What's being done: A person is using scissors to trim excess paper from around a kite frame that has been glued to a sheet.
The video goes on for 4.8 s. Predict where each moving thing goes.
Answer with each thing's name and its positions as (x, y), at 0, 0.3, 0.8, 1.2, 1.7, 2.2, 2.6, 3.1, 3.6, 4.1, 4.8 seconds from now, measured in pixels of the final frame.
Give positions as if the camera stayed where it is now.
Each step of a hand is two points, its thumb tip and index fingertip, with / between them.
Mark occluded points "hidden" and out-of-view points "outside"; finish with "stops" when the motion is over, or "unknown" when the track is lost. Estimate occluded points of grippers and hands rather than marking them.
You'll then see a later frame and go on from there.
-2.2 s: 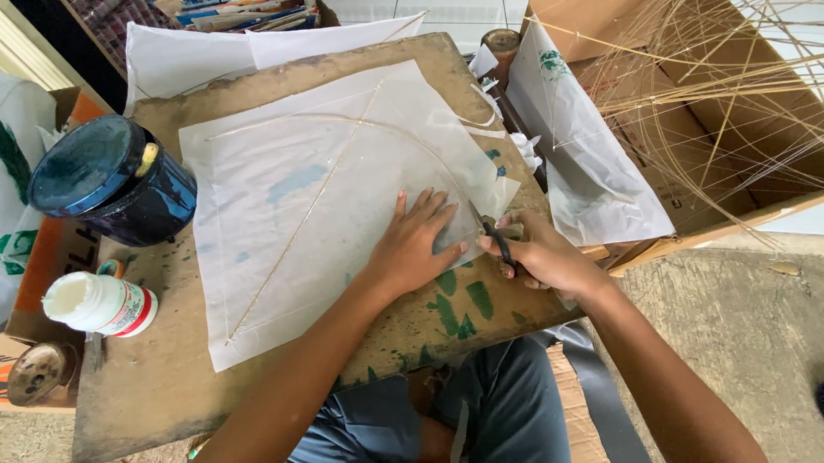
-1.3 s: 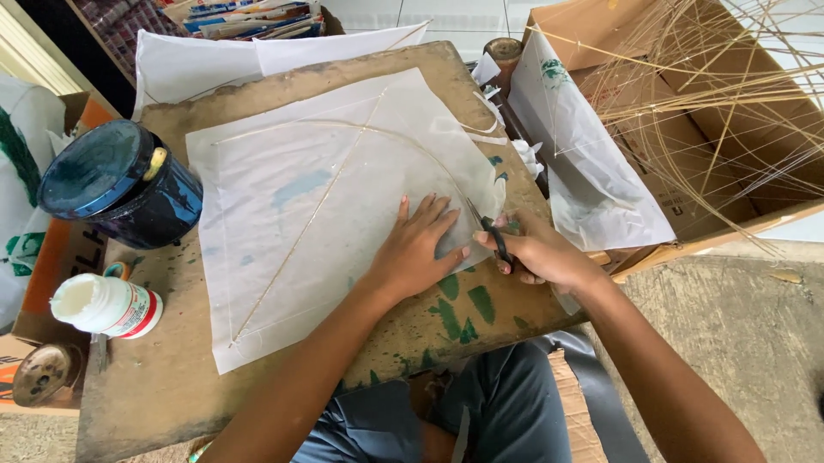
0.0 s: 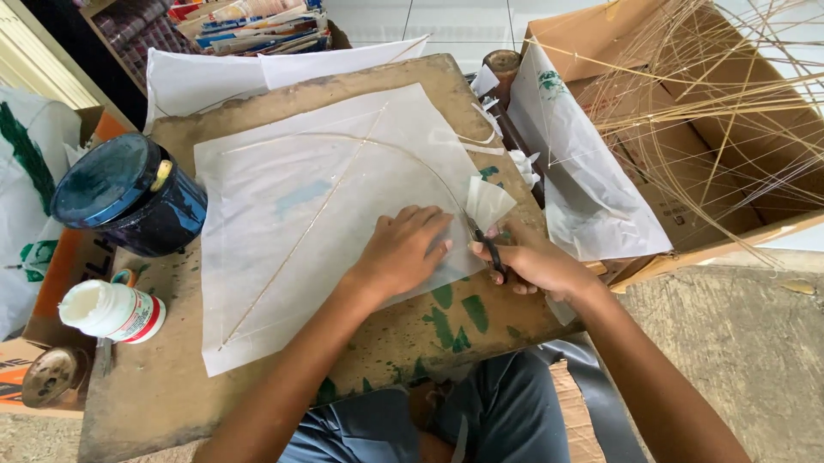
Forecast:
black-handled scissors: (483, 239) (483, 237) (477, 233) (476, 236) (477, 236) (474, 230) (473, 224) stops
left hand: (444, 243)/(451, 220) (441, 214)/(448, 193) (433, 214)/(433, 185) (429, 210)/(429, 183) (425, 206)/(430, 185) (425, 206)/(429, 187) (430, 215)/(433, 193) (435, 224)/(430, 194) stops
right hand: (466, 244)/(486, 244) (468, 240)/(487, 244) (464, 240)/(486, 242) (463, 247)/(488, 245) (462, 241)/(489, 245) (459, 232)/(484, 240) (459, 227)/(484, 236) (457, 226)/(479, 230) (457, 221)/(474, 228) (459, 225)/(476, 229) (458, 228)/(474, 227)

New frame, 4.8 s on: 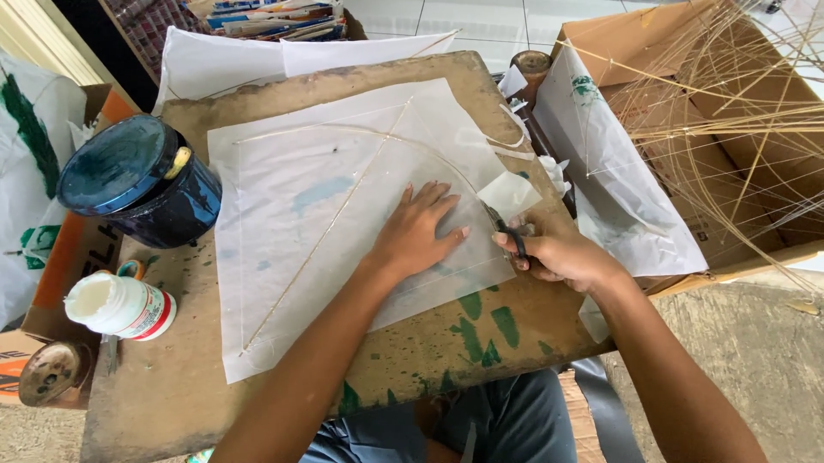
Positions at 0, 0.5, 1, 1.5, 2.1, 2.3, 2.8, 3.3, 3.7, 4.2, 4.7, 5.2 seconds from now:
black-handled scissors: (502, 228) (499, 216) (499, 211) (556, 215) (539, 241) (523, 228) (512, 207) (503, 204) (501, 207) stops
right hand: (491, 236)/(505, 236) (487, 219)/(502, 224) (487, 208)/(507, 224) (546, 228)/(567, 238) (541, 256)/(550, 271) (512, 212)/(532, 257) (503, 187)/(522, 238) (494, 192)/(508, 231) (490, 202)/(497, 208) (489, 212)/(503, 207) stops

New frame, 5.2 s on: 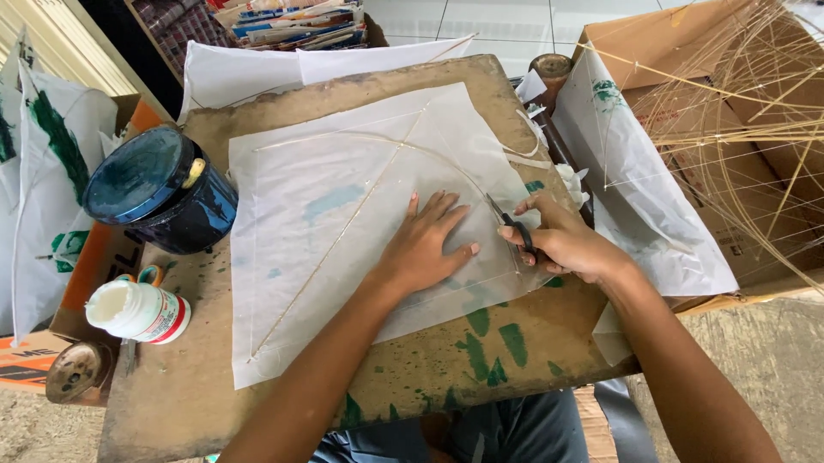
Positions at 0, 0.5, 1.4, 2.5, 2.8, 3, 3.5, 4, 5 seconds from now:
black-handled scissors: (509, 221) (513, 217) (510, 215) (546, 230) (548, 252) (537, 245) (539, 245) (525, 240) (518, 242)
white paper sheet with bamboo kite frame: (371, 223) (371, 223) (371, 223) (380, 251) stops
left hand: (473, 247)/(468, 208) (473, 246)/(467, 209) (472, 252)/(468, 212) (487, 274)/(481, 230) (475, 245)/(468, 206) (475, 242)/(467, 206) (474, 244)/(467, 207) (471, 244)/(465, 206) (467, 241)/(463, 206)
right hand: (500, 230)/(514, 218) (501, 220)/(517, 221) (493, 222)/(512, 223) (546, 209)/(551, 271) (533, 234)/(554, 276) (530, 242)/(552, 270) (527, 243)/(555, 254) (514, 241)/(533, 247) (509, 250)/(526, 248)

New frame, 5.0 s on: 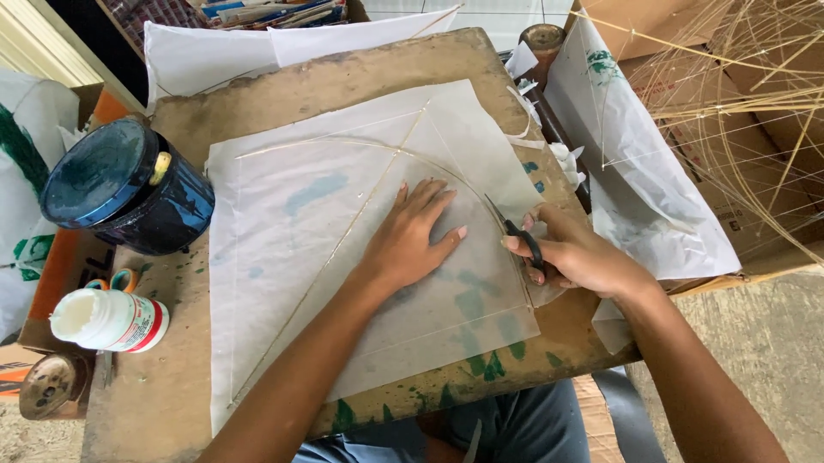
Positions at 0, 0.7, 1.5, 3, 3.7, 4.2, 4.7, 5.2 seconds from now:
black-handled scissors: (512, 229) (512, 230) (514, 231) (498, 215) (501, 220) (533, 219) (523, 222) (504, 194)
left hand: (459, 230)/(453, 193) (460, 231)/(454, 193) (459, 231)/(453, 193) (461, 231)/(453, 193) (459, 231)/(453, 194) (461, 233)/(456, 195) (468, 252)/(459, 208) (445, 199)/(442, 162)
right hand: (503, 238)/(521, 235) (504, 244)/(520, 239) (505, 245)/(521, 243) (487, 225)/(514, 224) (491, 233)/(512, 228) (524, 223)/(531, 232) (510, 229)/(528, 235) (488, 197)/(516, 219)

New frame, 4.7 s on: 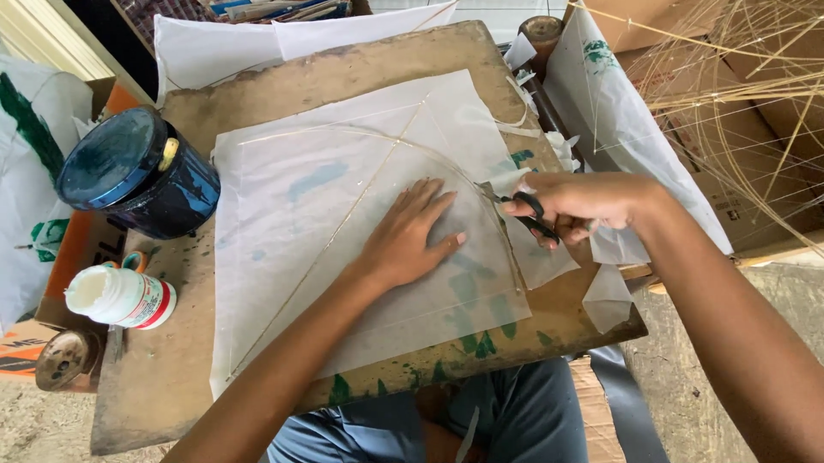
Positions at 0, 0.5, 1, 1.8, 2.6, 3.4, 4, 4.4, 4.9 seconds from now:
black-handled scissors: (514, 206) (495, 179) (501, 183) (496, 188) (496, 186) (505, 189) (496, 186) (503, 192) (496, 194)
left hand: (461, 236)/(454, 194) (440, 185)/(437, 149) (446, 178)/(440, 147) (447, 183)/(447, 156) stops
right hand: (500, 211)/(520, 220) (479, 181)/(508, 203) (485, 188)/(508, 193) (482, 198)/(497, 194) (484, 194)/(497, 195) (499, 199)/(509, 197) (489, 199)/(497, 193) (497, 205)/(502, 197) (483, 209)/(497, 199)

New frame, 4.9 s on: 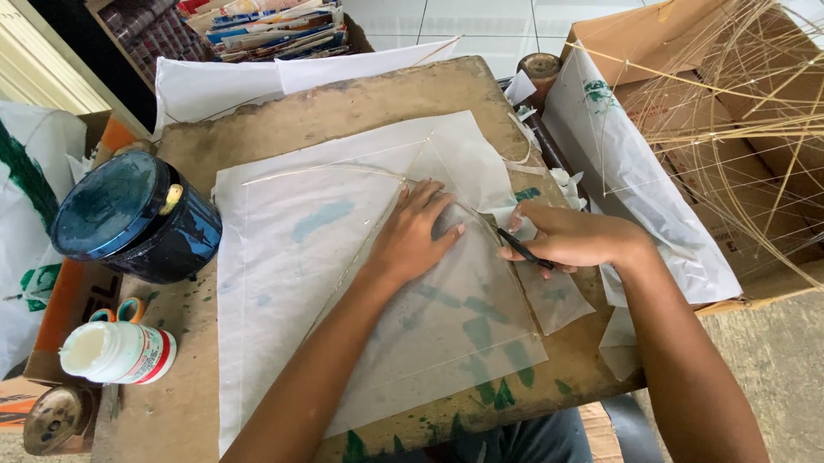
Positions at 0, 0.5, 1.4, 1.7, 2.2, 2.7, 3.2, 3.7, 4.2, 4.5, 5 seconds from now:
black-handled scissors: (510, 239) (513, 237) (525, 240) (512, 238) (500, 237) (500, 232) stops
left hand: (459, 228)/(452, 196) (453, 224)/(450, 194) (452, 223)/(451, 194) (451, 224)/(451, 195) (452, 223)/(450, 194) (452, 223)/(450, 194) (451, 219)/(449, 194) (445, 213)/(450, 192) stops
right hand: (498, 257)/(509, 243) (504, 255)/(516, 243) (513, 255)/(527, 245) (502, 254)/(515, 240) (485, 249)/(504, 232) (484, 241)/(501, 233) (485, 243)/(501, 234) (487, 247)/(501, 234) (487, 247)/(504, 235) (484, 244)/(503, 236) (482, 236)/(498, 233)

